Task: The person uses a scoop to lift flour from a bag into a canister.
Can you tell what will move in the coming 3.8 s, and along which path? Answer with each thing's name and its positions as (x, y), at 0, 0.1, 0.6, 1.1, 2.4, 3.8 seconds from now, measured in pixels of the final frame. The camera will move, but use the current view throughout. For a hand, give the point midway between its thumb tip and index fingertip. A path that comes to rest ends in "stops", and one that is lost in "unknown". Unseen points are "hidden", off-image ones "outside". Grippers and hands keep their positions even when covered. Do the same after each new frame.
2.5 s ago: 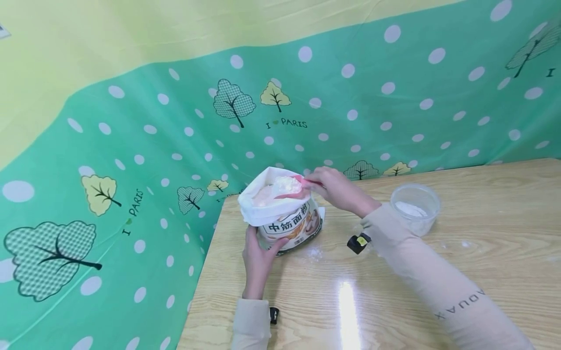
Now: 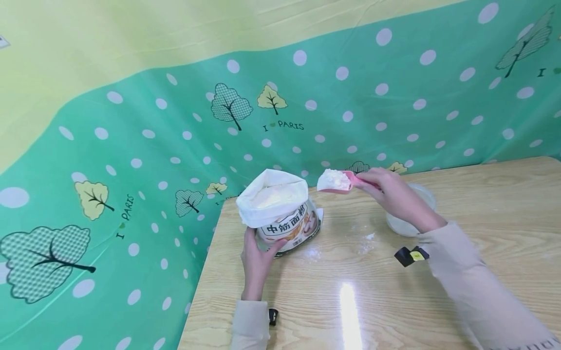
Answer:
pink plastic scoop: (344, 181) (347, 181) (360, 181) (372, 181) (413, 191) (432, 197)
right hand: (352, 183) (356, 183) (370, 184) (385, 185) (427, 193) (449, 199)

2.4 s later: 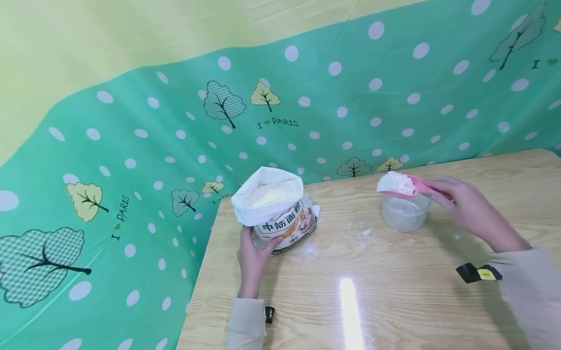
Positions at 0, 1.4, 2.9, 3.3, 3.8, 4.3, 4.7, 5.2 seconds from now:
pink plastic scoop: (408, 186) (427, 192) (429, 190) (428, 190) (426, 188) stops
right hand: (422, 188) (444, 193) (443, 192) (441, 193) (439, 191) (438, 191) (438, 192) (444, 191)

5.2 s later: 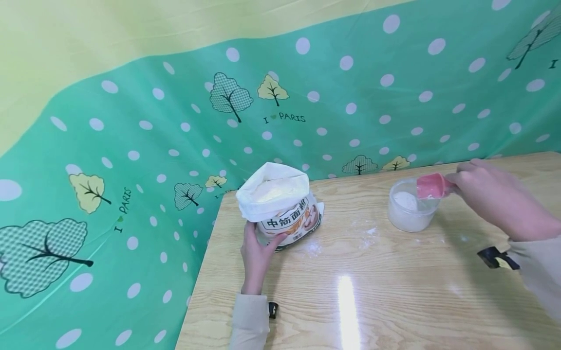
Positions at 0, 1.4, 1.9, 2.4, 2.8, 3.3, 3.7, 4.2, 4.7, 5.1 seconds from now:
pink plastic scoop: (432, 186) (427, 175) (406, 171) (383, 170) (368, 170) (344, 171) (327, 172) (315, 176) (307, 180) (301, 181)
right hand: (454, 192) (443, 175) (424, 172) (397, 171) (381, 171) (354, 173) (337, 173) (324, 176) (317, 179) (315, 178)

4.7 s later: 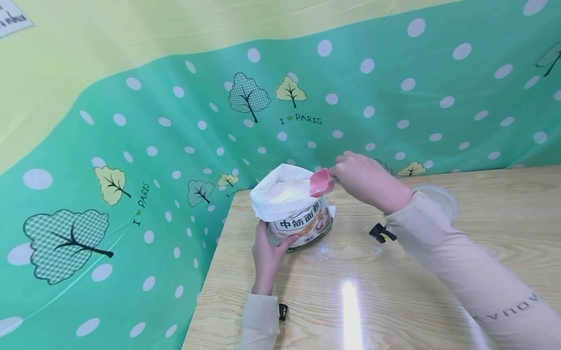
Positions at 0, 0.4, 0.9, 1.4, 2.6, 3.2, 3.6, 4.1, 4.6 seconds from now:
pink plastic scoop: (323, 182) (317, 183) (310, 187) hidden (293, 194) (290, 194) (292, 192) (297, 188) (300, 186)
right hand: (333, 181) (331, 180) (321, 179) (307, 188) (297, 199) (292, 199) (293, 195) (297, 190) (303, 188)

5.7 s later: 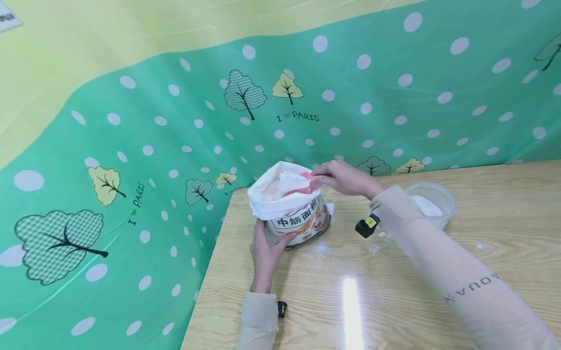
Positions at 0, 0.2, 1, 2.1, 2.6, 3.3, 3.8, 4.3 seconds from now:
pink plastic scoop: (302, 183) (301, 182) (310, 180) (331, 174) (338, 173) (355, 172) (368, 172) (386, 171)
right hand: (309, 180) (309, 180) (317, 174) (341, 170) (349, 170) (366, 172) (380, 172) (398, 173)

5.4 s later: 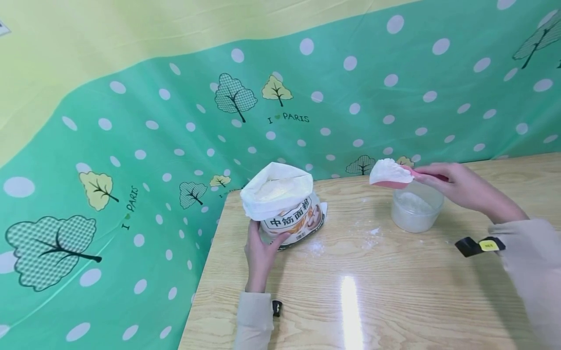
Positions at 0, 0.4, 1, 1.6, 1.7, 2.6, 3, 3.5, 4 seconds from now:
pink plastic scoop: (401, 175) (412, 178) (427, 182) (440, 184) (442, 185) (450, 188) (449, 189) stops
right hand: (416, 177) (427, 180) (442, 183) (458, 185) (460, 185) (469, 186) (467, 187) (467, 186) (459, 186)

